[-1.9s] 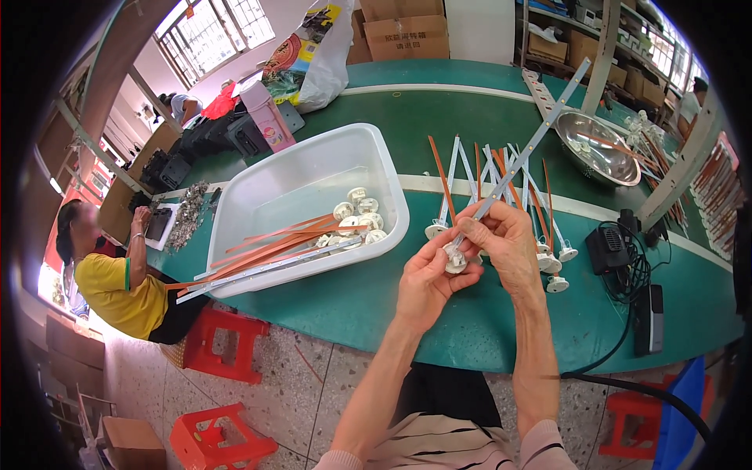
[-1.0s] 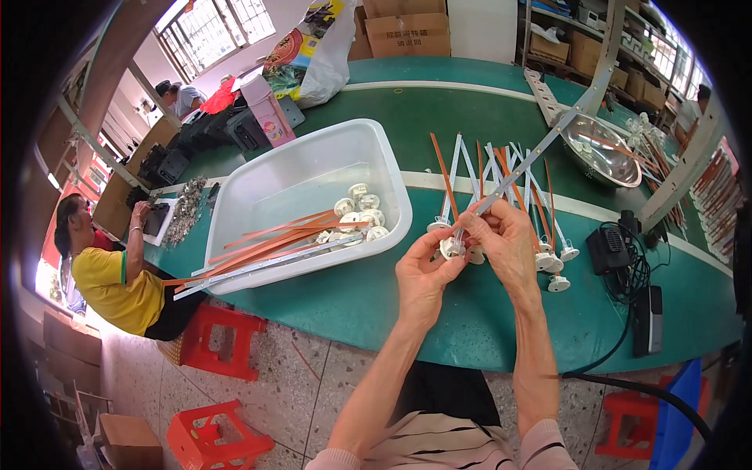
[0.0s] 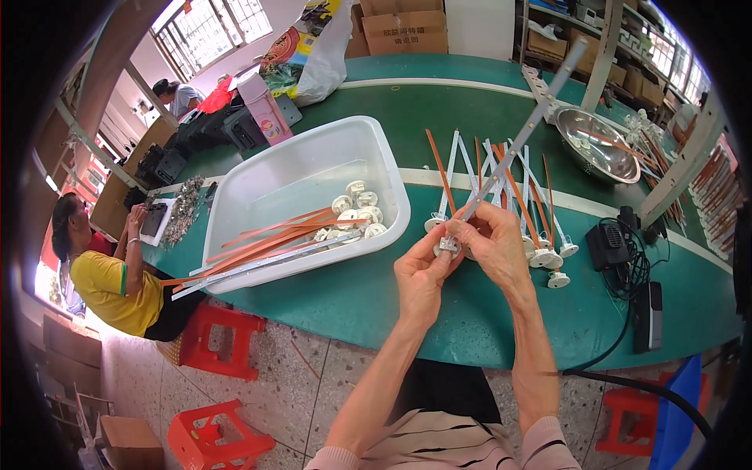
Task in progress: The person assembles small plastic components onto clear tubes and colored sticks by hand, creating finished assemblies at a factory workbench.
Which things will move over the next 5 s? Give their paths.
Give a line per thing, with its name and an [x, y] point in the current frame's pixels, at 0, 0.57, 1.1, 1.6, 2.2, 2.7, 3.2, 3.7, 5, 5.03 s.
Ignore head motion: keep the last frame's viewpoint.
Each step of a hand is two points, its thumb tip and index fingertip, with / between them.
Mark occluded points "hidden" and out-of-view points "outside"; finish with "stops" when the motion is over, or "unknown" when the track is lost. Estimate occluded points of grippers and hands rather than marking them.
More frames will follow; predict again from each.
LED strip with white round cap: [521, 141] [520, 148] [530, 154] [519, 140] [527, 151] [526, 149] [524, 148] [522, 151] [514, 148] [514, 148]
left hand: [450, 252]/[445, 223] [443, 248]/[440, 222] [441, 248]/[437, 222] [442, 249]/[439, 223] [441, 247]/[436, 222] [439, 246]/[435, 223] [437, 249]/[436, 225] [438, 248]/[432, 225] stops
right hand: [451, 225]/[452, 223] [451, 224]/[451, 223] [446, 223]/[447, 221] [446, 229]/[444, 224] [444, 231]/[444, 226] stops

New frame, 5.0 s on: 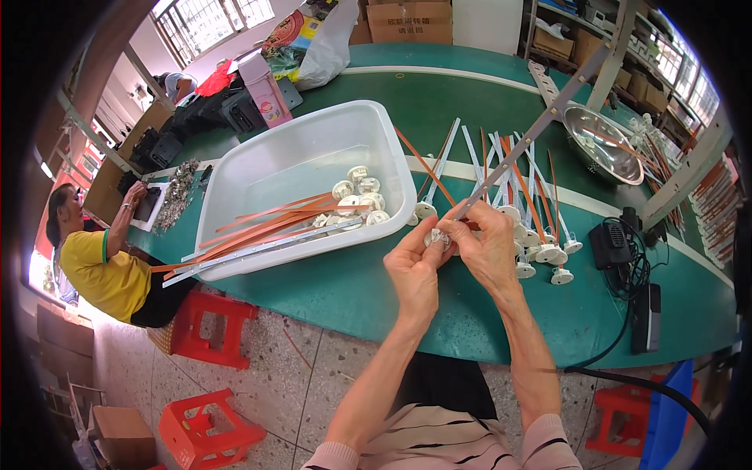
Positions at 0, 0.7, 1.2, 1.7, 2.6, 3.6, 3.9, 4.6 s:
LED strip with white round cap: [525, 141] [530, 158] [499, 149] [532, 150] [520, 150] [541, 125] [534, 145] [521, 177]
right hand: [447, 225]/[448, 219] [442, 231]/[447, 233] [441, 229]/[446, 231] [440, 226]/[445, 228] [444, 222]/[446, 224] [493, 176]/[496, 161] [516, 171]/[519, 169] [379, 167]/[380, 162]

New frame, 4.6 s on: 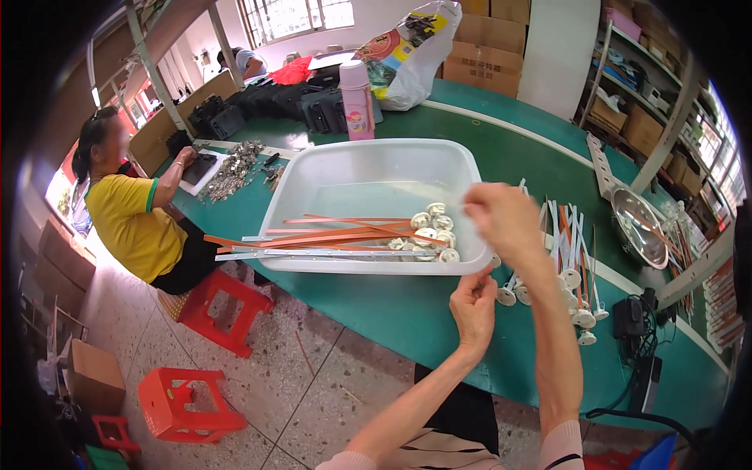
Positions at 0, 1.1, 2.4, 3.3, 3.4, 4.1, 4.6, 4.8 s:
LED strip with white round cap: [358, 222] [594, 186] [605, 230] [594, 222] [594, 223] [591, 223] [582, 214] [585, 223]
right hand: [471, 211]/[470, 206] [525, 243]/[523, 240] [530, 262]/[526, 259] [529, 264]/[525, 261] [527, 265]/[523, 262] [530, 263]/[526, 262] [520, 272]/[518, 269] [524, 271]/[521, 269]

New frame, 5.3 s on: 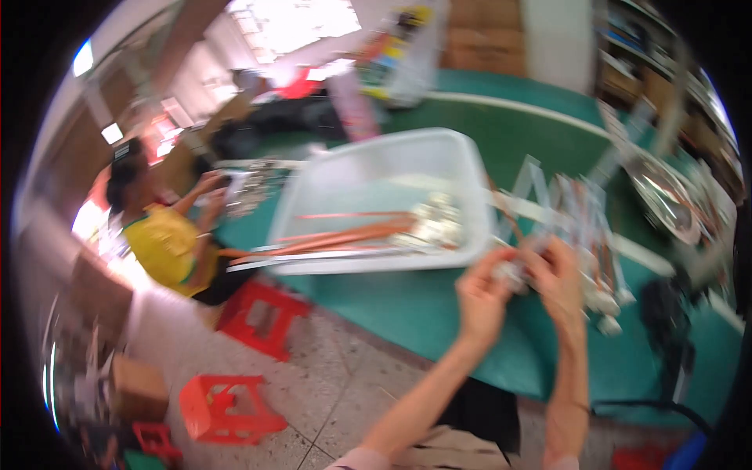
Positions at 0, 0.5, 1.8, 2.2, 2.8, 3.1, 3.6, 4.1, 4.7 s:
LED strip with white round cap: [582, 190] [591, 215] [595, 190] [595, 192] [590, 187] [600, 199] [596, 205] [585, 189] [579, 221]
left hand: [512, 281]/[510, 250] [523, 273]/[522, 247] [513, 274]/[516, 249] [513, 274]/[516, 249] [512, 276]/[514, 250] [509, 276]/[509, 249] [508, 281]/[502, 249] [511, 275]/[505, 245] [506, 267]/[510, 251]
right hand: [529, 253]/[530, 258] [539, 250]/[537, 252] [533, 260]/[531, 256] [528, 261]/[528, 255] [524, 263]/[524, 260] stops

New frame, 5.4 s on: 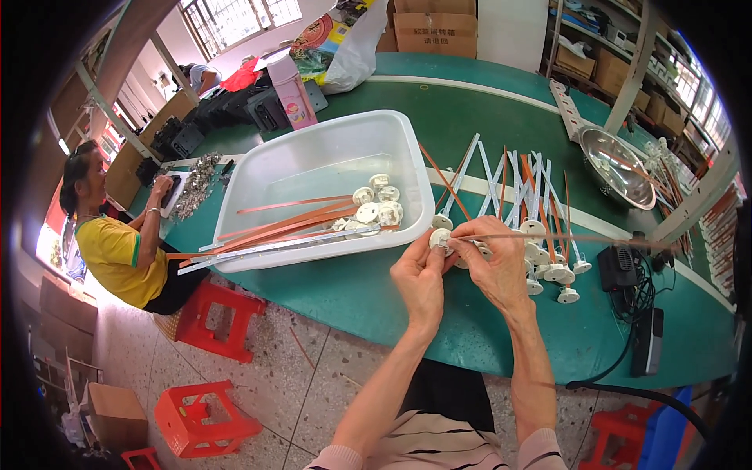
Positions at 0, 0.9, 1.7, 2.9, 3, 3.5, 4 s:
LED strip with white round cap: [546, 237] [534, 159] [485, 190] stops
orange-backed LED strip with white round cap: hidden hidden [294, 221] [300, 167] [303, 141] [429, 95] [531, 143]
left hand: [441, 242]/[437, 226] [449, 244]/[453, 231] [459, 243]/[443, 222] [470, 251]/[454, 228] [467, 250]/[454, 229] [455, 247]/[447, 227] [458, 247]/[440, 217]
right hand: [458, 243]/[460, 236] [461, 236]/[466, 234] [490, 206]/[495, 197] [375, 180]/[371, 182] [372, 171]/[369, 172] [431, 161]/[422, 163] [464, 207]/[465, 196]

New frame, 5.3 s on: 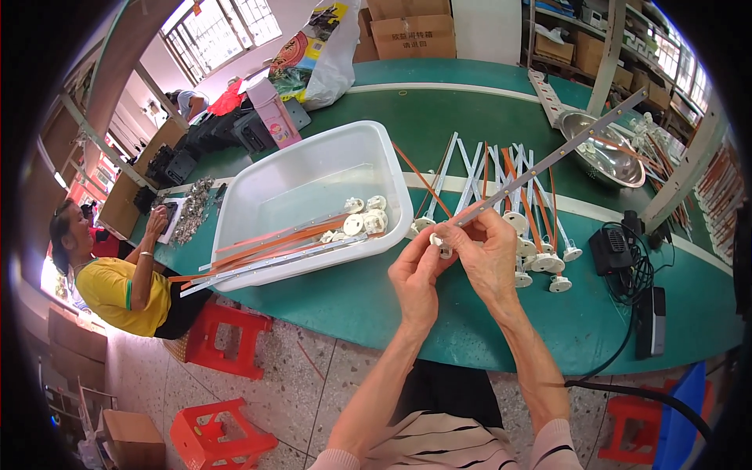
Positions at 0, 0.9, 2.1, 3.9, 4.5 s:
orange-backed LED strip with white round cap: [541, 167] [547, 180] [541, 182] [546, 215] [545, 213]
right hand: [444, 224]/[452, 223] [452, 230]/[460, 230] [449, 237]/[455, 235] [443, 239]/[452, 241] [444, 239]/[451, 241]

